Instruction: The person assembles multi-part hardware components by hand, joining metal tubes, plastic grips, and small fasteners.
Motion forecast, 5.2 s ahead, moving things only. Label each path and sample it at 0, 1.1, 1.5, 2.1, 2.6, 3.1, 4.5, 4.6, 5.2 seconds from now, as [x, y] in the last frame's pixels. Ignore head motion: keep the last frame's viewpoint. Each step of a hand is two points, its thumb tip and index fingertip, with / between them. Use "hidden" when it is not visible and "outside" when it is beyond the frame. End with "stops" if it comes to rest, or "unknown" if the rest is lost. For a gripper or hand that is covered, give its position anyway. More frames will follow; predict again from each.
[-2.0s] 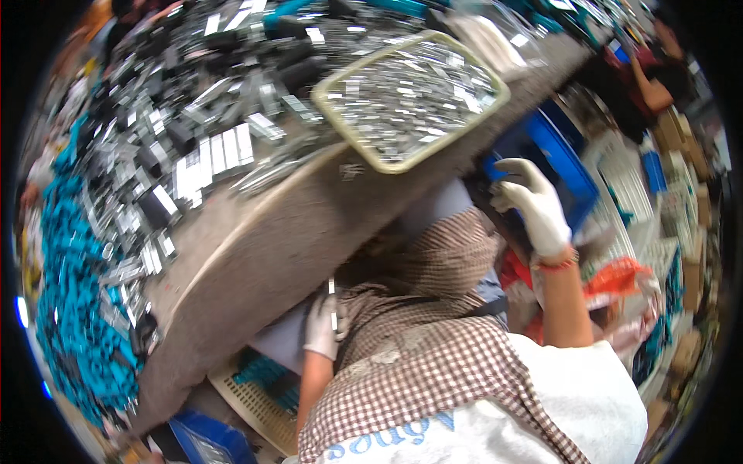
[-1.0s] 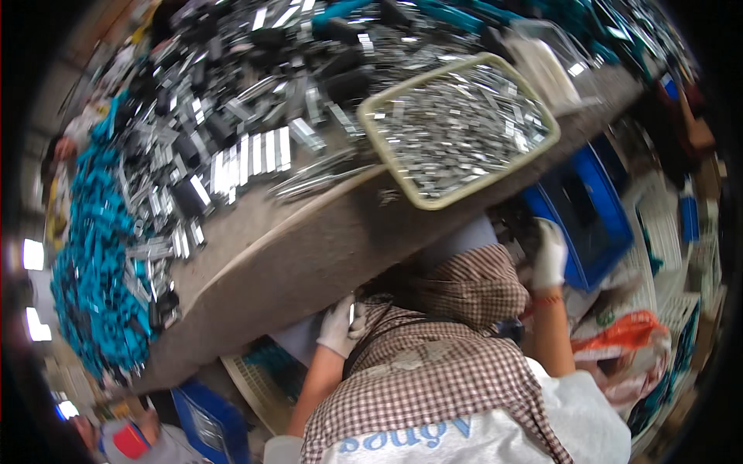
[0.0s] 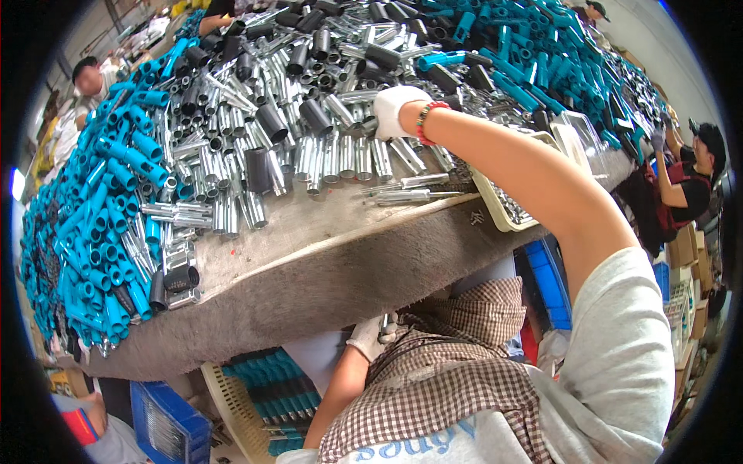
shiny metal shafts: [385, 322] [393, 318] [413, 337] [397, 305] [430, 324] [328, 212] [348, 208] stops
black smartphone with white cloth: [567, 255] [567, 255] [567, 255] [567, 255] [567, 255] [567, 255] [560, 251] [579, 250] [593, 147]
left hand: [384, 306]/[390, 310] [395, 329]/[386, 321] [408, 352]/[407, 325] [395, 325]/[388, 298] [415, 333]/[421, 301] [302, 230]/[297, 208] [329, 245]/[321, 220] [335, 242]/[328, 217] [344, 241]/[335, 216]
right hand: [381, 133]/[388, 121] [488, 197]/[487, 170] [434, 343]/[430, 327] [524, 277]/[516, 278] [534, 277]/[530, 275] [559, 270]/[553, 270] [561, 263]/[567, 254] [579, 255]/[585, 249] [607, 158]/[597, 138]

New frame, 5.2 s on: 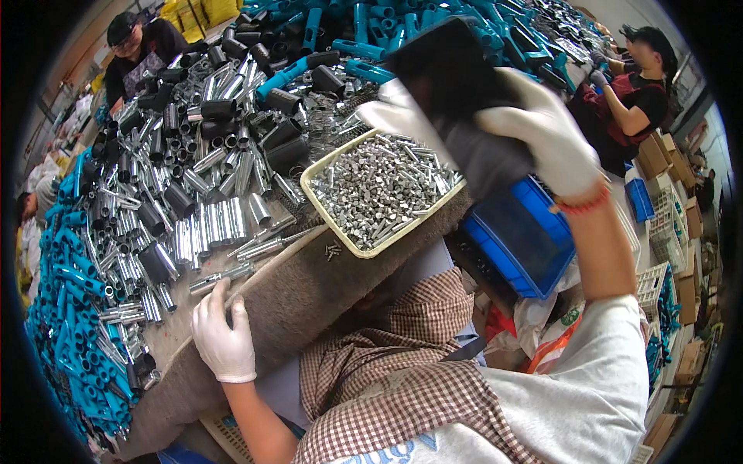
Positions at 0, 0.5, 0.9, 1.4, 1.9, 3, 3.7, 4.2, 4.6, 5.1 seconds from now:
black smartphone with white cloth: [462, 107] [399, 142] stops
blue plastic bin: [522, 235] [522, 235] [522, 235] [522, 235] [523, 234] [514, 250] [596, 237] [652, 175] [616, 172] [655, 174]
thin metal rod: hidden hidden hidden hidden hidden hidden [595, 286] [697, 218] [711, 174] hidden
left hand: [236, 302]/[222, 281] [220, 293]/[210, 278] [214, 292]/[202, 277] [210, 293]/[192, 278] [244, 317]/[217, 280] [254, 366]/[218, 307] [455, 242]/[435, 221] [576, 115]/[545, 109] [481, 60]/[464, 80] [469, 125]/[456, 125]
right hand: [489, 114]/[475, 90] [459, 120]/[460, 112] [523, 254]/[526, 251] [526, 266]/[527, 263] [548, 269]/[554, 271] [532, 289]/[536, 295] [626, 309]/[622, 307] [689, 275]/[681, 270] [692, 192]/[689, 160] [536, 254]/[525, 239]

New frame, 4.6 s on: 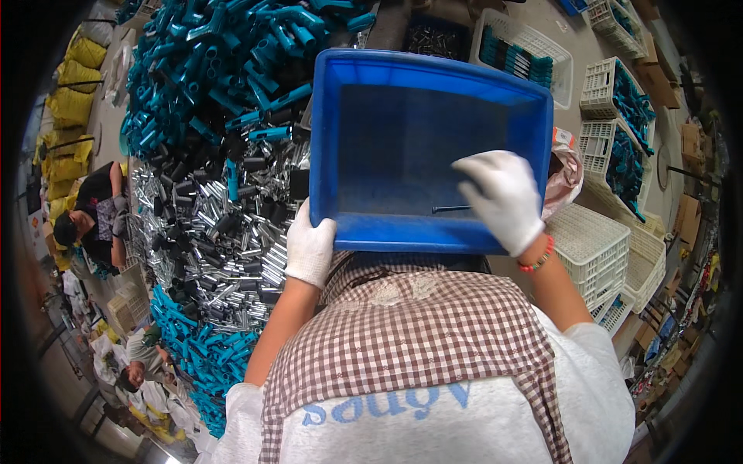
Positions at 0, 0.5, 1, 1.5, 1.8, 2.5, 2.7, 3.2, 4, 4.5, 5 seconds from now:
blue plastic bin: [430, 152] [423, 197] [367, 204] [246, 301] [248, 306] [255, 239] [331, 175] [492, 165] [541, 201] [571, 308] [526, 378]
thin metal rod: [453, 209] [438, 261] [412, 249] [288, 294] [288, 300] [306, 262] [373, 227] hidden hidden hidden hidden
left hand: [327, 221]/[324, 198] [338, 256]/[335, 226] [326, 287]/[314, 268] [271, 378]/[262, 373] [267, 383]/[260, 378] [238, 342]/[225, 331] [261, 284]/[245, 267] [411, 173]/[412, 147] [490, 143]/[501, 134] [575, 237]/[578, 229] [583, 341]/[584, 331]
right hand: [469, 184]/[466, 165] [390, 229]/[384, 225] [371, 222]/[355, 217] [341, 244]/[348, 242] [353, 246]/[355, 245] [375, 208]/[372, 203] [410, 230]/[406, 223] [493, 224]/[485, 220] [544, 238]/[535, 234] [536, 351]/[526, 352] [497, 403]/[492, 400]

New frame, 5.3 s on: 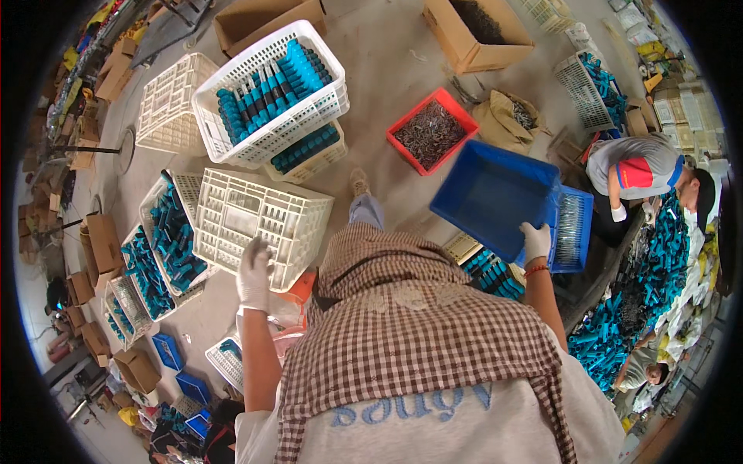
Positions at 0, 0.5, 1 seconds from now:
blue plastic bin: [496, 200] [515, 247] [489, 203]
left hand: [261, 250]/[257, 237] [222, 158]/[225, 154] [219, 136]/[222, 132]
right hand: [523, 226]/[530, 222] [528, 274]/[535, 282] [515, 227]/[519, 230]

